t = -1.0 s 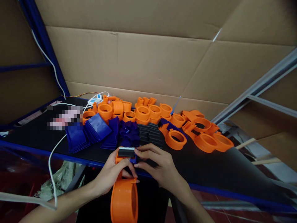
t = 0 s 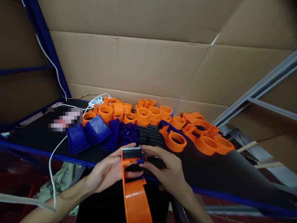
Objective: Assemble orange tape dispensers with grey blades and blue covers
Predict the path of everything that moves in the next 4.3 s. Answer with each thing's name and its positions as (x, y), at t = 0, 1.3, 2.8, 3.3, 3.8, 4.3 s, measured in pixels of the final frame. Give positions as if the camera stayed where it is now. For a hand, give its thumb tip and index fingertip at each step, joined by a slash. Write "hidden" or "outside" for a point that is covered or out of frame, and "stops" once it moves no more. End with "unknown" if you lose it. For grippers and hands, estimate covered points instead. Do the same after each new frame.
orange tape dispenser body: (135, 189) (110, 176) (127, 162) (124, 170) (124, 185) (122, 185)
blue plastic cover: hidden (115, 129) (128, 143) (127, 155) (140, 190) (139, 191)
small blue side cap: (141, 157) hidden (108, 142) (109, 154) (114, 205) (112, 207)
left hand: (123, 158)/(136, 147) (104, 147)/(125, 140) (112, 142)/(115, 135) (116, 155)/(113, 137) outside/(128, 160) (126, 219)/(127, 161)
right hand: (143, 161)/(142, 147) (122, 131)/(128, 138) (142, 149)/(137, 146) (138, 177)/(135, 158) (141, 175)/(143, 170) (140, 176)/(144, 171)

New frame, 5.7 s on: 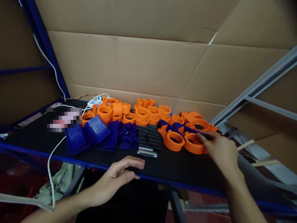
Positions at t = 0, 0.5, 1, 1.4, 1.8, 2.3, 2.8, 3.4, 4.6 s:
orange tape dispenser body: (193, 141) (186, 141) stops
orange tape dispenser body: (199, 141) (199, 141) (206, 141) hidden (121, 175) (122, 177) (124, 182) (125, 186) (122, 176)
blue plastic cover: (189, 130) (182, 130) stops
grey serrated blade: hidden hidden hidden hidden (146, 153) (149, 155) (154, 152) (143, 150) (125, 143)
left hand: (136, 171)/(145, 165) (137, 172)/(145, 171) (138, 172)/(145, 174) (135, 174)/(142, 154) (124, 151)/(132, 150) (128, 153)/(133, 151) (134, 158)/(136, 157) (139, 166)/(138, 158) (128, 147)/(129, 145)

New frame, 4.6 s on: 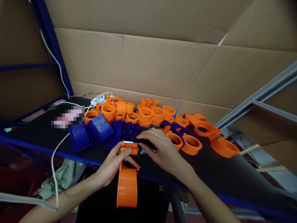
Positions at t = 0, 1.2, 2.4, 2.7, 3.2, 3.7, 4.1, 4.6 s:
orange tape dispenser body: (127, 177) (124, 181) (119, 179) (119, 178) (125, 177) (126, 179) (126, 182) (129, 182)
small blue side cap: hidden hidden hidden (135, 135) (138, 148) (135, 150) (135, 153) (136, 156)
grey serrated blade: (129, 142) (128, 143) (122, 141) (122, 141) (124, 141) (125, 143) (126, 148) (127, 151)
black roller: (145, 138) (129, 148) (124, 145) (124, 145) (125, 146) (126, 148) (126, 152) (127, 156)
left hand: (131, 147)/(133, 146) (128, 148)/(130, 146) (119, 143)/(133, 157) (118, 142)/(132, 156) (123, 143)/(128, 146) (127, 146)/(127, 146) (132, 155)/(129, 147) (131, 157)/(129, 151)
right hand: (143, 142)/(138, 138) (140, 164)/(130, 156) (132, 141)/(132, 135) (134, 141)/(131, 132) (138, 148)/(137, 143) (131, 155)/(134, 146) (130, 163)/(136, 153) (132, 167)/(138, 160)

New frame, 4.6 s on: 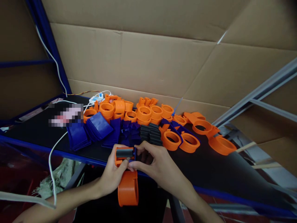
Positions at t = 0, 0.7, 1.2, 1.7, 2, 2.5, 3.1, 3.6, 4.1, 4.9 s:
orange tape dispenser body: (127, 180) (137, 184) (129, 173) (127, 174) (135, 187) (124, 188) (129, 182) (135, 162) (137, 165) (127, 172)
blue plastic cover: hidden hidden hidden hidden (114, 132) (114, 132) (115, 129) (133, 136) (136, 149) (143, 176)
small blue side cap: (134, 154) (140, 152) (134, 151) (131, 147) (118, 157) (111, 177) (121, 169) (115, 149) (114, 150) (119, 191)
grey serrated blade: (125, 149) (129, 147) (133, 166) (128, 154) (133, 149) (116, 157) (120, 152) hidden hidden (114, 171)
black roller: (125, 154) (130, 153) (138, 165) (131, 156) hidden hidden hidden hidden hidden hidden
left hand: (129, 155)/(128, 149) (125, 160)/(133, 144) (130, 191)/(133, 150) (133, 170)/(128, 146) (118, 151)/(135, 145) (105, 170)/(127, 155) (119, 162)/(128, 146) (117, 149)/(116, 139) (118, 151)/(116, 141) (133, 193)/(125, 156)
right hand: (130, 164)/(136, 158) (139, 158)/(135, 142) (151, 173)/(143, 153) (131, 187)/(130, 179) (143, 195)/(137, 189) (134, 137)/(135, 145) (121, 125)/(125, 127) (148, 142)/(144, 138) (152, 158)/(147, 156) (140, 164)/(135, 159)

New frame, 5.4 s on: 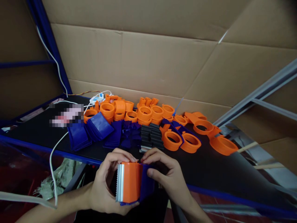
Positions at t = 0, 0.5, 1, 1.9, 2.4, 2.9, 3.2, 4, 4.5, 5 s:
orange tape dispenser body: (131, 182) (132, 186) (132, 189) (139, 175) (227, 142) (206, 144) stops
orange tape dispenser body: (222, 144) (222, 144) (222, 144) (222, 144) (222, 144) (222, 144) (230, 142) (131, 174) (125, 176) (125, 175)
blue plastic cover: (147, 181) (148, 189) (149, 193) (143, 165) (232, 130) (201, 132) stops
small blue side cap: (128, 203) (125, 209) (126, 210) (121, 164) (208, 123) hidden hidden hidden hidden hidden
grey serrated blade: (120, 182) (120, 184) (121, 187) (115, 153) hidden hidden hidden hidden hidden hidden
left hand: (137, 205)/(128, 162) (131, 213)/(130, 165) (130, 216)/(132, 167) (130, 170)/(126, 145) (134, 163)/(142, 159) (140, 170)/(146, 174) (141, 170)/(146, 174) (128, 155)/(136, 144) (132, 153)/(137, 150) (133, 152)/(137, 150)
right hand: (146, 170)/(144, 165) (147, 175)/(145, 171) (146, 174)/(147, 173) (155, 183)/(148, 168) (231, 138)/(239, 135) (211, 137)/(213, 135) (218, 140)/(230, 136) (148, 197)/(144, 162) (155, 156)/(150, 153) (157, 154)/(156, 155)

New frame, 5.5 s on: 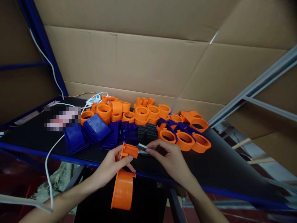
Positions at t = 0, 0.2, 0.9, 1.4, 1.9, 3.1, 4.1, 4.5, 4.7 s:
grey serrated blade: (143, 146) (143, 147) (132, 148) (129, 146) (130, 149) (128, 144) stops
black roller: hidden hidden hidden hidden hidden (150, 137) (131, 149) (129, 150) (128, 150)
left hand: (135, 155)/(136, 153) (136, 156)/(137, 152) (128, 145)/(131, 149) (126, 143)/(128, 146) (129, 148)/(132, 149) (131, 153)/(132, 149) (132, 154)/(134, 149) (132, 155)/(133, 147) (130, 152)/(133, 144)
right hand: (147, 148)/(147, 148) (146, 148)/(145, 148) (144, 152)/(134, 142) (157, 151)/(152, 150) (141, 153)/(136, 151) (153, 141)/(148, 135) (137, 150)/(133, 146) (137, 153)/(134, 151) (137, 157)/(130, 155)

